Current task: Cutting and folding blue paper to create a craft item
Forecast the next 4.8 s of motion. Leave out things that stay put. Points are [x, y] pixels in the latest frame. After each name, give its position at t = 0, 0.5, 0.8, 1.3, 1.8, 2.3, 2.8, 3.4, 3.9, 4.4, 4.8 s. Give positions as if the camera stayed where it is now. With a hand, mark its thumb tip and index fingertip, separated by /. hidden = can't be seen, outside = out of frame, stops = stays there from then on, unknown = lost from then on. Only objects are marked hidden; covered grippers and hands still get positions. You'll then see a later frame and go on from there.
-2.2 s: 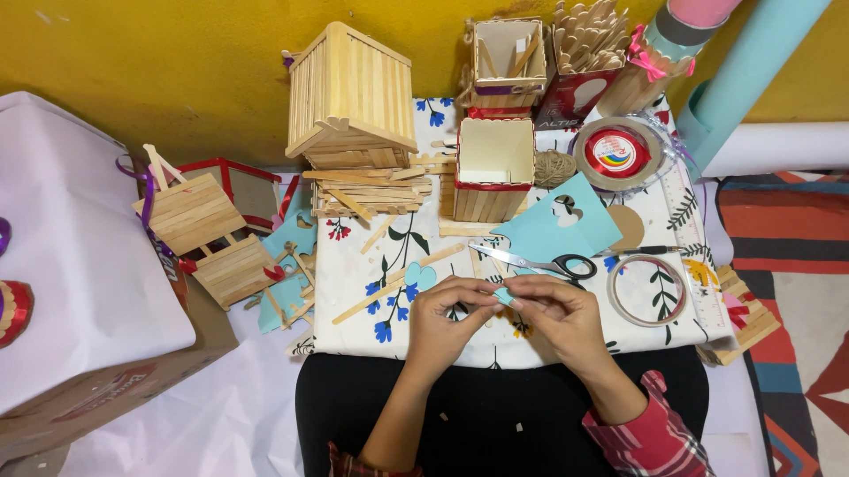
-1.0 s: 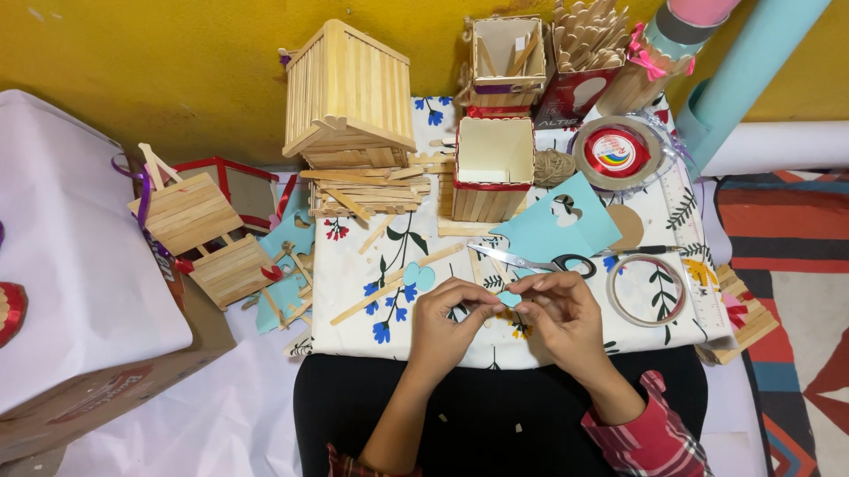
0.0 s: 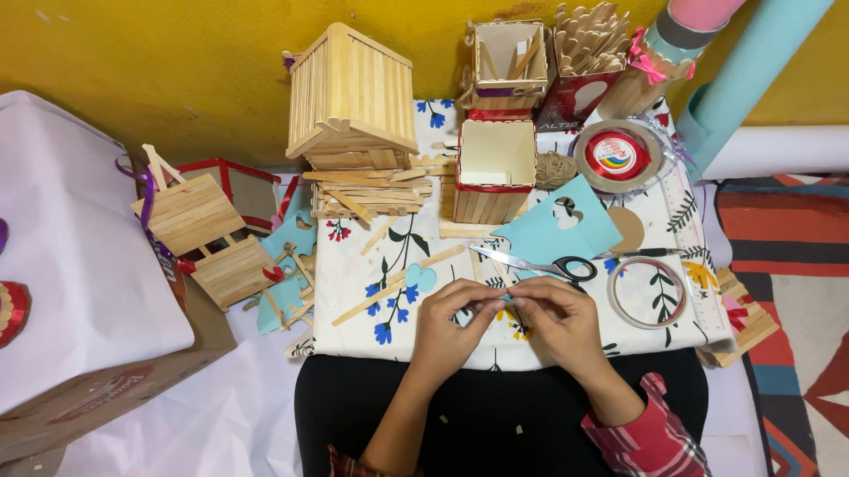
small blue paper heart: [507, 298] [508, 303] [505, 300] [510, 307] [511, 296] [493, 287] [493, 304] [491, 308] [492, 301] [504, 302] [501, 299]
small blue paper heart: hidden [509, 312] [509, 310] [514, 315] [514, 312] [516, 303] [506, 304] [513, 306] [523, 303] stops
left hand: [501, 304]/[502, 293] [499, 301]/[501, 297] [500, 302]/[496, 297] [504, 309]/[497, 310] [508, 317]/[500, 314] [489, 297]/[483, 276] [495, 309]/[492, 306] [503, 315]/[495, 304] [496, 309]/[487, 302] [504, 313]/[498, 302] [495, 307]/[497, 295]
right hand: [512, 301]/[510, 296] [513, 314]/[509, 293] [515, 307]/[510, 295] [515, 306]/[521, 306] [519, 299]/[532, 298] [522, 303]/[536, 296] [514, 312]/[515, 301] stops

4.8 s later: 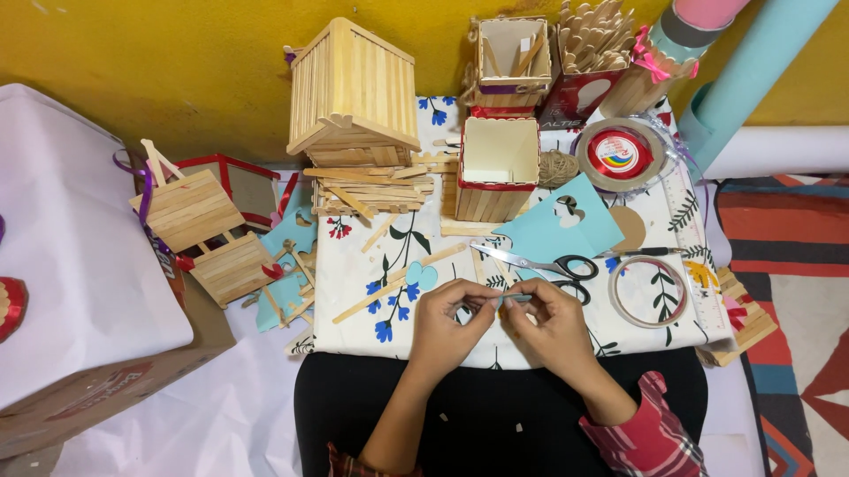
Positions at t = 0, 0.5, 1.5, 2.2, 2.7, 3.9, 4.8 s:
small blue paper heart: [501, 297] [497, 300] [500, 296] [494, 297] [495, 302] [462, 280] [496, 301]
small blue paper heart: [521, 298] [514, 300] [523, 294] [518, 298] [517, 302] [483, 280] [517, 302]
left hand: [496, 305]/[498, 293] [495, 301]/[497, 296] [502, 309]/[498, 295] [500, 304]/[494, 306] [502, 307]/[496, 304] [478, 292]/[472, 297] [503, 311]/[492, 311]
right hand: [510, 307]/[510, 298] [506, 311]/[507, 300] [511, 302]/[513, 302] [507, 304]/[516, 317] [506, 306]/[516, 307] [524, 295]/[522, 267] [507, 309]/[510, 299]

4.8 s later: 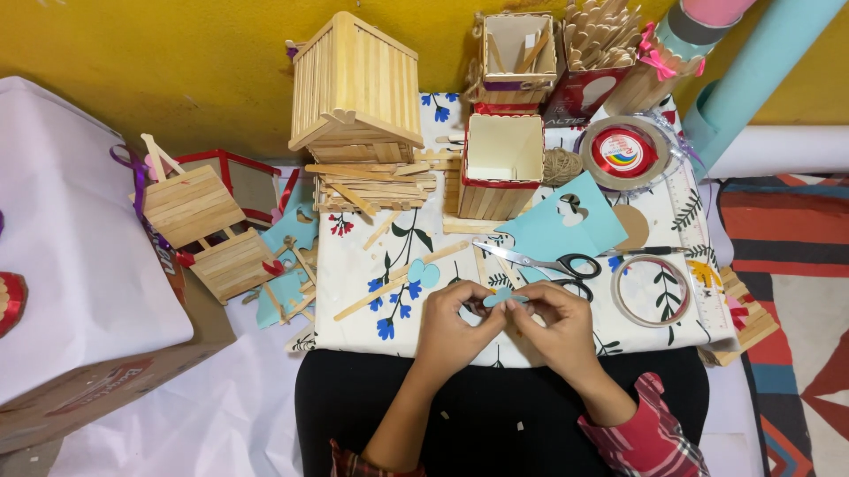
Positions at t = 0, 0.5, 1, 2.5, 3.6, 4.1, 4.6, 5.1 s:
blue paper sheet with cutouts: [564, 225] [564, 225] [564, 225] [508, 275] [501, 276] [459, 277] [470, 282] [461, 289]
left hand: [503, 308]/[493, 309] [491, 294]/[492, 298] [500, 299]/[499, 299] [464, 318]/[500, 292] [516, 318]/[490, 316] [489, 303]/[473, 286] [500, 312]/[477, 282] [488, 309]/[473, 289]
right hand: [507, 306]/[510, 297] [527, 291]/[526, 285] [527, 288]/[527, 281] [514, 332]/[517, 331] [528, 299]/[549, 261] [535, 289]/[533, 275] [514, 305]/[515, 294] [515, 299]/[520, 291]

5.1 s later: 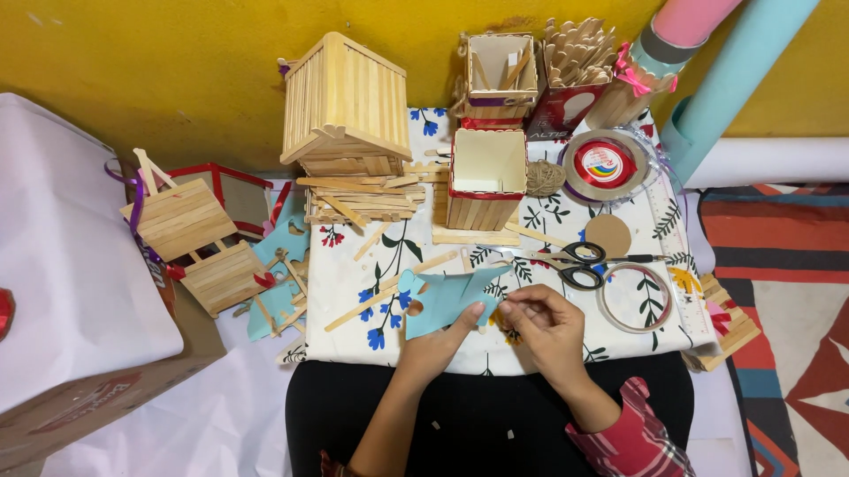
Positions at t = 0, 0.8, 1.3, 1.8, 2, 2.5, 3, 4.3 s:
blue paper sheet with cutouts: [451, 298] [451, 294] [461, 292] [462, 297] [467, 281] [468, 284] [468, 293] [463, 291]
left hand: [478, 318]/[463, 298] [483, 309]/[469, 291] [483, 317]/[469, 287] [479, 321]/[474, 297] [488, 315]/[478, 289] [488, 319]/[481, 299] [489, 323]/[474, 289] [481, 308]/[468, 299]
right hand: [503, 307]/[509, 299] [493, 319]/[493, 316] [495, 321]/[498, 321] [501, 320]/[499, 322] [501, 316]/[502, 318] [506, 313]/[507, 313] [504, 310]/[502, 312] [504, 313]/[506, 299]

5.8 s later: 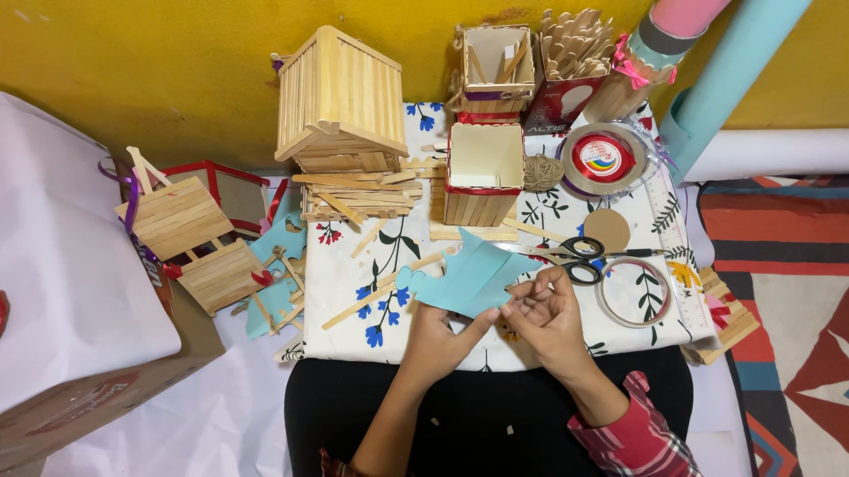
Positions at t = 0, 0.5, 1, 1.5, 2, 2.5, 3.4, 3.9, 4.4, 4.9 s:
blue paper sheet with cutouts: [472, 277] [440, 266] [429, 276] [409, 256] [446, 275] [447, 277] [447, 278] [450, 276] [449, 276] [458, 276]
black-handled scissors: [553, 256] [554, 251] [575, 247] [494, 323] [496, 342] [501, 346] [499, 340] [494, 340] [488, 341] [482, 342]
left hand: [490, 318]/[480, 290] [466, 294]/[463, 305] [465, 292]/[466, 289] [437, 292]/[435, 292] [468, 326]/[460, 320] [474, 327]/[467, 322] [470, 325]/[463, 318] [465, 328]/[460, 318] [456, 326]/[453, 311] [454, 328]/[452, 313]
right hand: [506, 308]/[539, 288] [575, 268]/[582, 253] [610, 274]/[619, 251] [503, 362]/[481, 357] [507, 392]/[492, 369] [504, 378]/[492, 374] [503, 373]/[497, 373] [480, 382]/[484, 372] [497, 390]/[494, 381] [502, 390]/[493, 381]

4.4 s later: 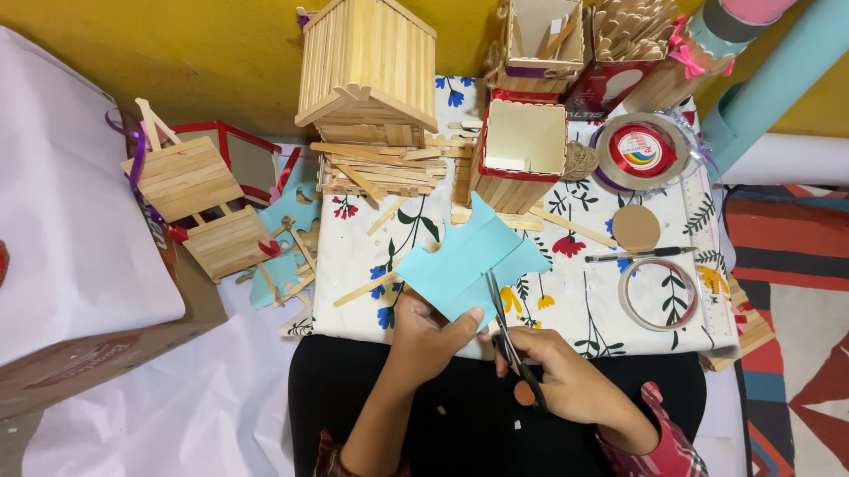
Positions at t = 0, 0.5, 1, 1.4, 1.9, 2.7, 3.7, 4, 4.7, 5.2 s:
blue paper sheet with cutouts: [471, 264] [479, 264] [495, 246] [508, 239] [522, 251] [522, 258] [530, 265] [538, 269] [539, 286] [538, 293]
left hand: [475, 317]/[472, 301] [472, 318]/[470, 302] [484, 293]/[482, 289] [494, 307]/[500, 299] [488, 300]/[490, 308] [487, 304]/[477, 313] [489, 304]/[477, 316] [491, 305]/[478, 315] [486, 312]/[467, 317] [483, 302]/[475, 306]
right hand: [512, 386]/[509, 376] [527, 390]/[508, 376] [490, 376]/[500, 361] [516, 371]/[502, 353] [515, 381]/[486, 347] [502, 362]/[482, 344] [488, 371]/[491, 358] [498, 366]/[495, 362] [503, 366]/[496, 374] [500, 382]/[500, 367]

